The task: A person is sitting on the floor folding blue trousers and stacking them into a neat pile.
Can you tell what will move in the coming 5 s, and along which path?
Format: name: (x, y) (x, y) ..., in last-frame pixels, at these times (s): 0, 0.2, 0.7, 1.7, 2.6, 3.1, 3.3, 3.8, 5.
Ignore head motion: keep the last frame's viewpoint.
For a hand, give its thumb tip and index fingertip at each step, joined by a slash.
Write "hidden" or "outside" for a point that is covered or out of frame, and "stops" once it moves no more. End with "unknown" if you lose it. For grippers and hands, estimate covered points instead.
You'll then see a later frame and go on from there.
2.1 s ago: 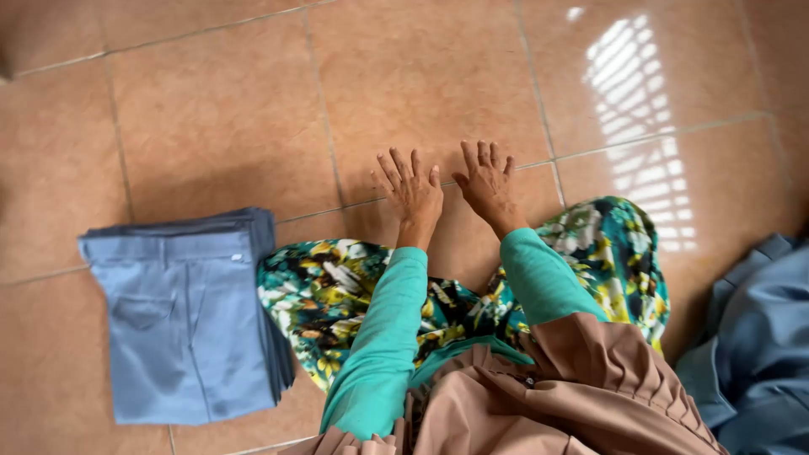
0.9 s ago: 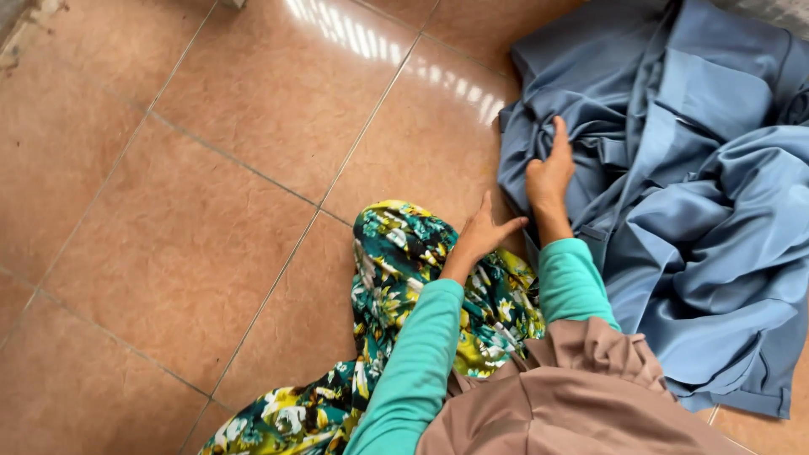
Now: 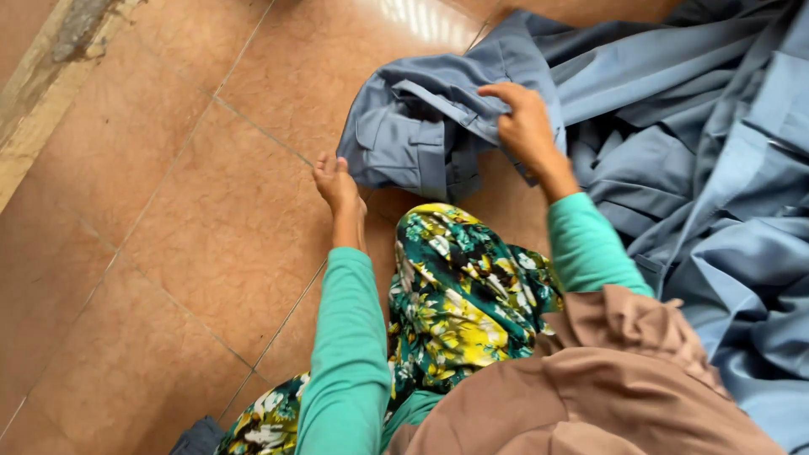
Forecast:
blue trousers: (518, 88) (539, 76) (524, 78) (444, 169) (418, 158) (417, 177) (413, 175) (354, 225) (326, 258)
left hand: (341, 155)/(321, 154) (384, 139)/(348, 140) (418, 172)/(416, 149) (332, 271)/(317, 276) (232, 255)/(235, 257) (282, 281)/(279, 300) (296, 270)/(306, 274) (204, 362)/(213, 374) (233, 360)/(244, 369)
right hand: (509, 114)/(475, 89) (539, 144)/(508, 115) (574, 142)/(547, 113) (334, 162)/(331, 153) (300, 187)/(289, 188) (331, 291)/(318, 278) (324, 292)/(317, 285) (372, 251)/(374, 247) (388, 254)/(376, 249)

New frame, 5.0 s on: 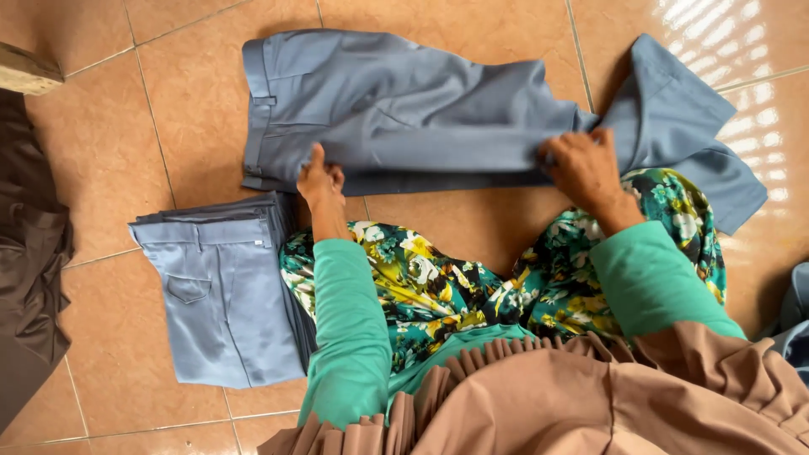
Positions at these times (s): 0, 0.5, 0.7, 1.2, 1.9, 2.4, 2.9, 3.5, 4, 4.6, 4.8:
blue trousers: (480, 120) (488, 105) (488, 104) (498, 100) (410, 104) (405, 63) (394, 104) (410, 103) (418, 116) stops
left hand: (315, 146)/(317, 162) (330, 133)/(344, 138) (327, 135)/(336, 143) (443, 164)/(456, 183) (310, 96)/(325, 94) (199, 111)/(213, 93) (319, 141)/(280, 138) (390, 158)/(391, 143) (386, 160)/(385, 153) (399, 172)/(397, 168) (394, 173)/(393, 161)
right hand: (547, 167)/(548, 153) (614, 77)/(624, 65) (583, 140)/(578, 138) (562, 188)/(564, 159) (536, 163)/(543, 145) (615, 78)/(612, 69) (579, 106)/(588, 95) (575, 71)/(584, 65) (584, 154)/(598, 141) (586, 146)/(616, 136) (569, 148)/(608, 140)

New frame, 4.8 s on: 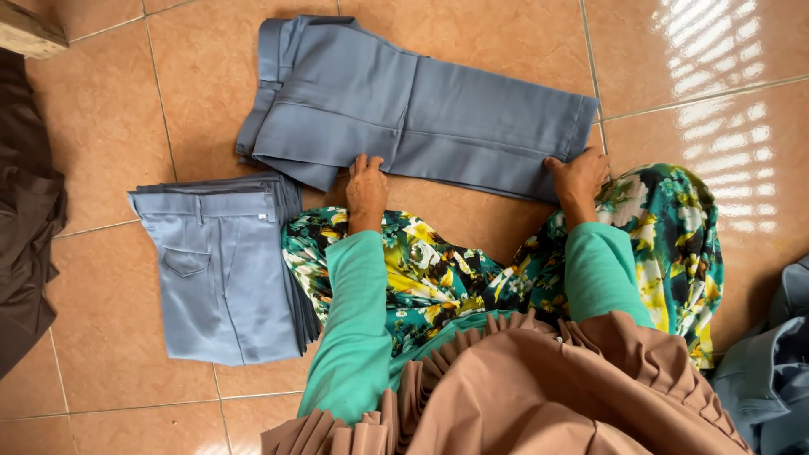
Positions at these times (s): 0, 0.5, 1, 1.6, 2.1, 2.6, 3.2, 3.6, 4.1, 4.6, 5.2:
blue trousers: (411, 116) (452, 118) (579, 107) (475, 109) (482, 99) (512, 110) (492, 130) (455, 140) (419, 123) (453, 119) (450, 191)
left hand: (381, 174)/(380, 162) (464, 152)/(455, 128) (666, 149)/(656, 113) (469, 134)/(458, 131) (473, 156)/(469, 132) (434, 128)/(462, 125) (426, 177)/(393, 168) (412, 187)/(415, 178) (413, 77)/(395, 34) (463, 197)/(467, 215) (429, 224)/(418, 210)
right hand: (548, 160)/(584, 155) (670, 86)/(715, 20) outside (603, 112)/(619, 81) (684, 96)/(671, 70) (479, 136)/(482, 97) (498, 217)/(507, 162) (485, 223)/(488, 163) (506, 183)/(493, 180) (512, 187)/(523, 174) (545, 143)/(540, 143)

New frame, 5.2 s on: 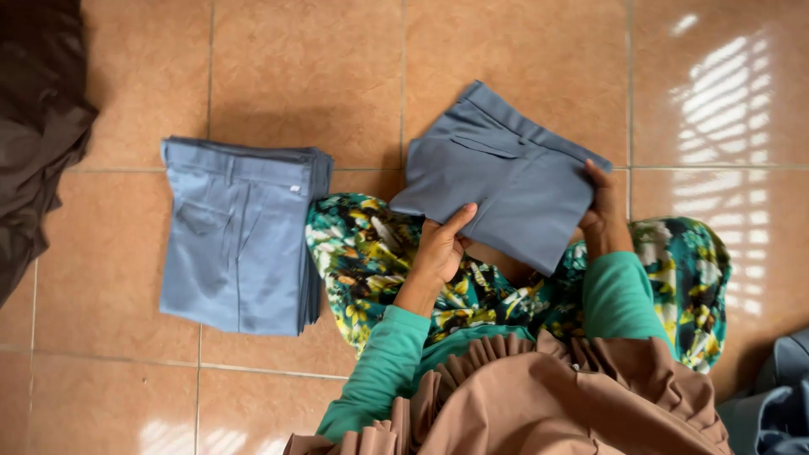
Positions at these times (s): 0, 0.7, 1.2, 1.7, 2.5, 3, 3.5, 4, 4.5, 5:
blue trousers: (503, 181) (161, 246) (206, 248) (197, 252) (202, 238) stops
heap of blue trousers: (774, 404) (774, 404) (774, 404) (774, 404) (774, 404) (774, 404) (774, 404) (774, 404) outside outside
left hand: (474, 209)/(459, 196) (183, 314)/(176, 301) (233, 315)/(209, 324) (242, 283)/(201, 281) (344, 157)/(315, 135) (446, 144)/(430, 122) (581, 140)/(575, 110) (790, 433)/(784, 365) (728, 430)/(762, 407) outside
right hand: (587, 161)/(579, 161) (281, 149)/(287, 130) (282, 195)/(297, 163) (294, 174)/(301, 155) (353, 152)/(363, 116) (461, 138)/(480, 109) (604, 139)/(638, 115) outside outside outside

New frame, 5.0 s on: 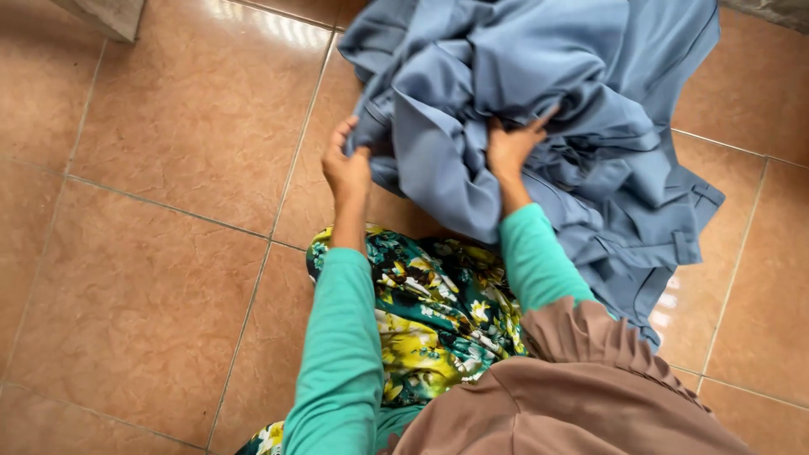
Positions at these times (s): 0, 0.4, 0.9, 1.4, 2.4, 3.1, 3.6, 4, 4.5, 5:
blue trousers: hidden hidden (440, 160) (372, 129) (306, 145) (289, 193) (265, 239) (261, 243) (222, 297) (216, 293)
heap of blue trousers: (537, 120) (461, 102) (337, 229) stops
left hand: (363, 145)/(354, 115) (335, 159)/(306, 162) (363, 189)/(352, 173) (203, 256)/(222, 234) (216, 295)/(213, 291) (217, 349)/(211, 376) (159, 449)/outside (244, 328)/(272, 311) (153, 445)/(187, 422) (193, 354)/(205, 341)
right hand: (491, 119)/(548, 107) (389, 38)/(397, 23) (470, 119)/(448, 72) (354, 110)/(338, 85) unknown

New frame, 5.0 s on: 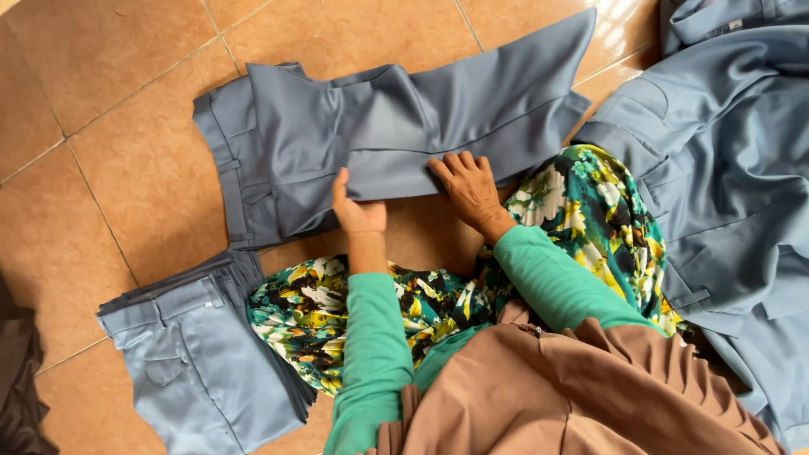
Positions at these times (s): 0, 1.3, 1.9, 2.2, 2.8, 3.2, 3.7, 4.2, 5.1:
blue trousers: (398, 133) (328, 154) (346, 147) (346, 146) (348, 151) (349, 155) (397, 149) (447, 140) (371, 142)
left hand: (337, 168)/(347, 163) (275, 212)/(242, 216) (350, 212)/(343, 185) (347, 213)/(342, 185) (358, 216)/(347, 190) (373, 219)/(348, 181) (436, 203)/(415, 172) (542, 192)/(542, 154) (376, 187)/(348, 167)
right hand: (445, 171)/(432, 160) (468, 140)/(477, 121) (478, 132)/(490, 125) (465, 160)/(473, 137) (460, 175)/(484, 159) (474, 165)/(483, 146) (555, 107)/(549, 80) (628, 47)/outside (539, 113)/(547, 112)

